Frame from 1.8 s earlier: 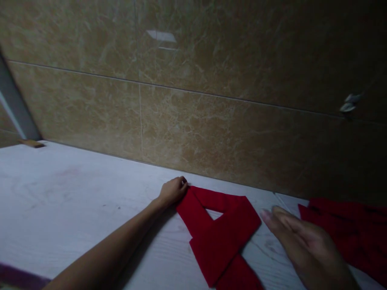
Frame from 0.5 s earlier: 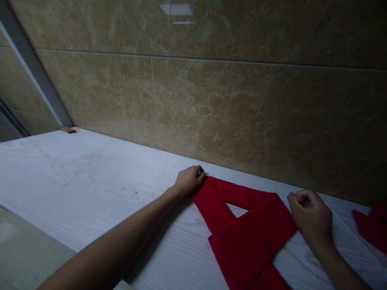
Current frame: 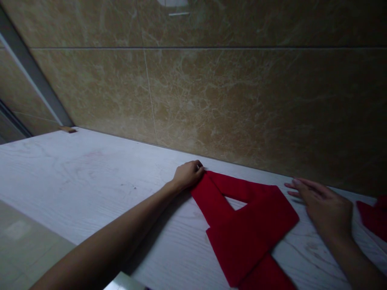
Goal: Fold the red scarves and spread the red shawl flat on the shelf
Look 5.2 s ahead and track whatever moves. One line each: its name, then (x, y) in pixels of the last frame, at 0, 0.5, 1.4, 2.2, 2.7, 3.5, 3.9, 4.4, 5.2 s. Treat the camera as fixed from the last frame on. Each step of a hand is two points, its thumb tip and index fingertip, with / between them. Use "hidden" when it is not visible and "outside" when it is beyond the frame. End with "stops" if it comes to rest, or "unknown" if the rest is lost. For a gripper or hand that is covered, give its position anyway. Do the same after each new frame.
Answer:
right hand: (293, 182)/(294, 180) (295, 182)/(298, 185) (296, 191)/(312, 204) (287, 181)/(287, 183) (290, 180)/(290, 195) (287, 181)/(287, 194) stops

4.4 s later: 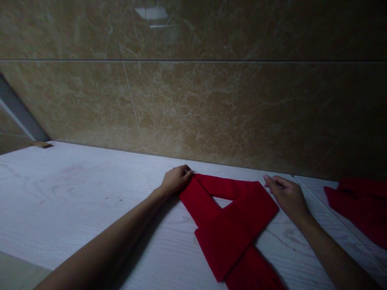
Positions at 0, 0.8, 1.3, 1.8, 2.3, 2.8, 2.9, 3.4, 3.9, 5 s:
right hand: (264, 176)/(267, 189) (263, 175)/(267, 190) (264, 176)/(267, 190) (264, 176)/(267, 190) (264, 176)/(266, 188) (265, 176)/(267, 189) (265, 176)/(267, 189) (268, 176)/(267, 182) (258, 180)/(259, 189) (258, 179)/(263, 191)

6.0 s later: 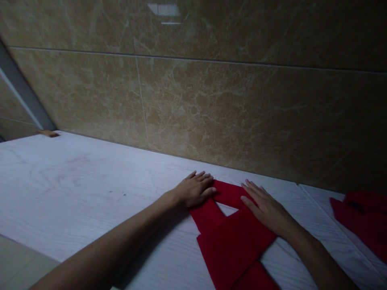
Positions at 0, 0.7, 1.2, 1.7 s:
left hand: (216, 191)/(216, 180) (206, 189)/(207, 177) (204, 175)/(202, 171) (190, 167)/(186, 178)
right hand: (241, 198)/(239, 186) (245, 197)/(245, 184) (288, 182)/(277, 182) (277, 192)/(275, 204)

